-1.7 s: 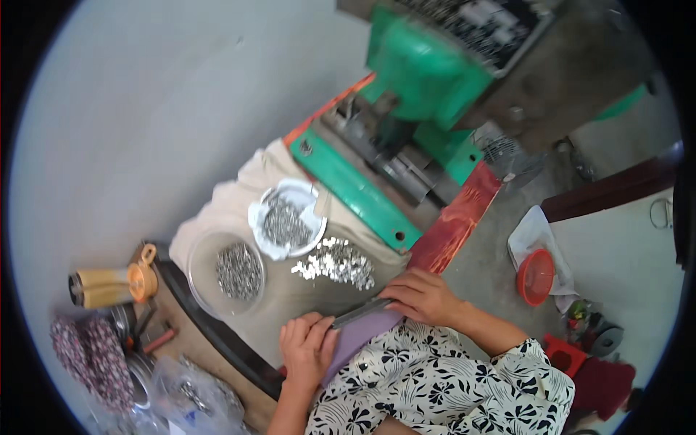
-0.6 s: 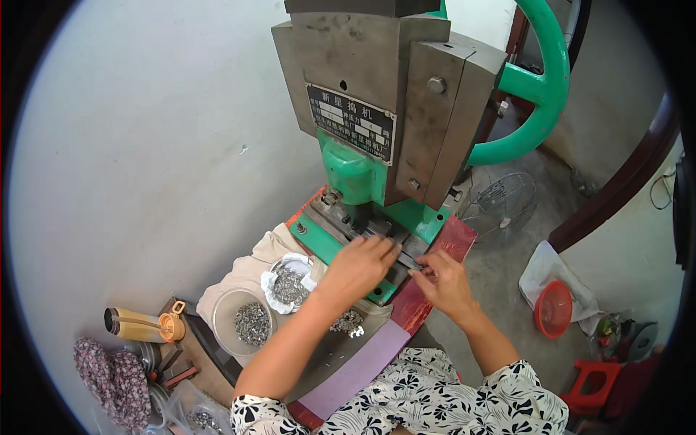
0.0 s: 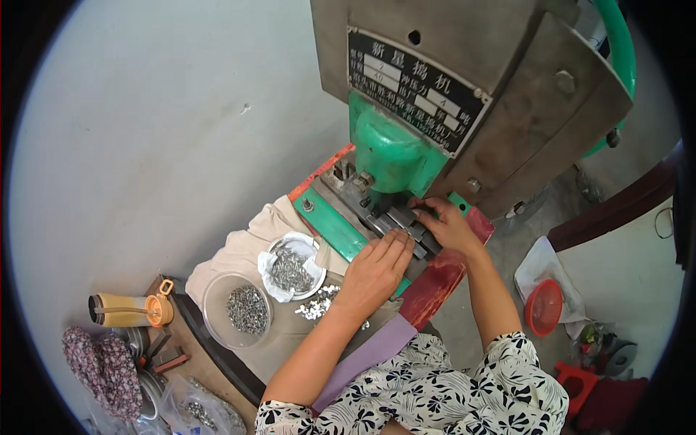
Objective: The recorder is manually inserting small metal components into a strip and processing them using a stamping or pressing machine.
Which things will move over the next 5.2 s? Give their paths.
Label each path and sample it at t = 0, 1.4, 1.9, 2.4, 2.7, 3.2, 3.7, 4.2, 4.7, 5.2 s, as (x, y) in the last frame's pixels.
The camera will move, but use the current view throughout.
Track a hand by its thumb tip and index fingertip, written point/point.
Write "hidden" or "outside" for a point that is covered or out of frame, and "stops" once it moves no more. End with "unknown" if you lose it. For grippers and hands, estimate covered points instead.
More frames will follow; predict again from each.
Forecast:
perforated metal jig strip: (412, 249) (383, 240) (384, 231) (379, 224) (377, 220) (378, 218) (382, 218) (387, 243) (384, 245) (381, 249)
plain dark metal cover strip: (415, 247) (384, 237) (385, 229) (380, 222) (377, 218) (378, 216) (381, 216) (388, 240) (385, 242) (381, 246)
left hand: (397, 265)/(407, 238) (399, 265)/(363, 216) (399, 248)/(362, 205) unknown
right hand: (412, 214)/(409, 206) (584, 144)/(579, 128) (637, 77)/(632, 70) (613, 73)/(616, 62) (590, 129)/(596, 119) (626, 76)/(626, 67) (602, 126)/(607, 118) (605, 113)/(605, 106) (449, 195)/(444, 197) (428, 248)/(438, 240)

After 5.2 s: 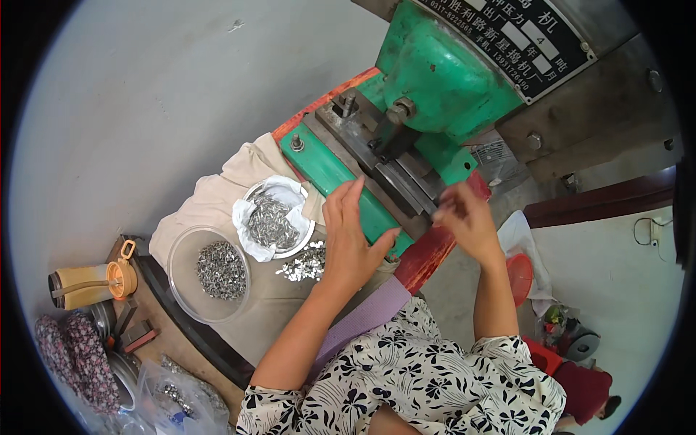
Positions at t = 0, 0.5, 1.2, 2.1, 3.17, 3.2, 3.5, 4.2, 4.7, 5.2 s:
perforated metal jig strip: (381, 204) (415, 282) (312, 325) (300, 340) (217, 282) (221, 292) (314, 339) (313, 357) (313, 365) (311, 365)
plain dark metal cover strip: (384, 201) (413, 283) (297, 327) (301, 347) stops
left hand: (389, 234)/(360, 176) (373, 313)/(359, 261) (297, 330)/(303, 320) (283, 332)/(305, 331) (187, 300)/(202, 289) (190, 304)/(211, 295) (283, 331)/(300, 344) (296, 349)/(299, 373) (295, 357)/(298, 378) (293, 357)/(297, 378)
right hand: (432, 208)/(441, 201) (436, 299)/(441, 288) (337, 333)/(327, 320) (325, 327)/(301, 323) (343, 322)/(340, 315) (343, 322)/(340, 315) (347, 316)/(346, 310) (335, 318)/(328, 312) (327, 326)/(312, 323) (319, 331)/(311, 326)

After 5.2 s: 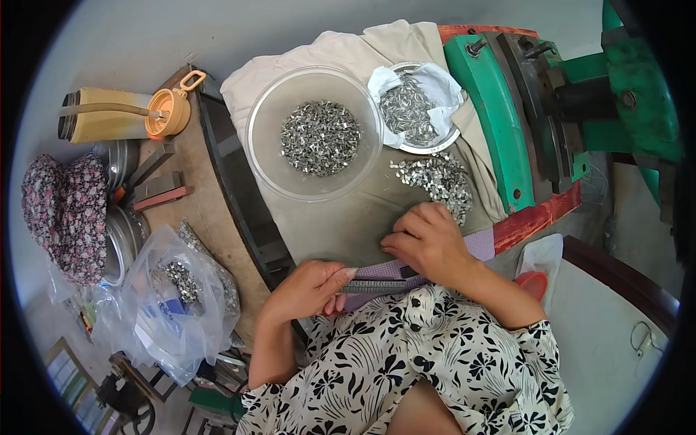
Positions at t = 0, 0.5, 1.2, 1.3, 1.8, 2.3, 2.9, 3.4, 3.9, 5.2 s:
perforated metal jig strip: (367, 287) (362, 285) (359, 282) (360, 285) (356, 284) (348, 282) (351, 278) (361, 261) (418, 258) (417, 259)
plain dark metal cover strip: (411, 271) (411, 271) (411, 271) (411, 271) (411, 271) (411, 271) (411, 271) (430, 266) (481, 241) (499, 231)
left hand: (352, 271)/(340, 296) (344, 270)/(334, 296) (340, 268)/(329, 295) (341, 269)/(330, 295) (337, 270)/(329, 295) (328, 266)/(316, 296) (328, 262)/(318, 292) (330, 245)/(330, 274) (400, 261)/(387, 259) (382, 204)/(383, 195)
right hand: (392, 252)/(390, 243) (401, 248)/(399, 237) (430, 183)/(433, 175) (439, 144)/(443, 137) (405, 266)/(396, 258) (399, 266)/(397, 259) (419, 222)/(425, 213) (438, 277)/(433, 262) (471, 249)/(475, 237) (420, 246)/(421, 237)

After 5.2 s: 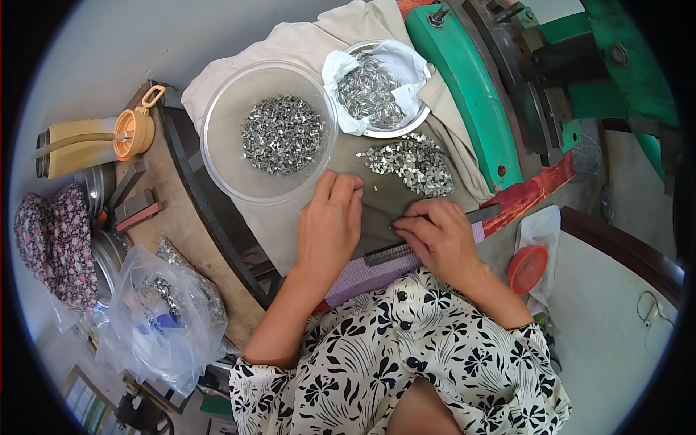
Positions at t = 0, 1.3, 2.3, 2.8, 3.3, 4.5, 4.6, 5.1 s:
left hand: (357, 195)/(357, 185) (360, 241)/(353, 235) (354, 241)/(351, 237) (350, 255)/(346, 249) (367, 266)/(365, 259) (358, 250)/(356, 243) (354, 242)/(351, 235) (349, 229)/(343, 225)
right hand: (404, 235)/(402, 225) (398, 198)/(389, 152) (410, 193)/(405, 185) (403, 192)/(396, 182) (384, 192)/(384, 185) (396, 197)/(405, 190) (396, 196)/(405, 190) (407, 260)/(407, 253)

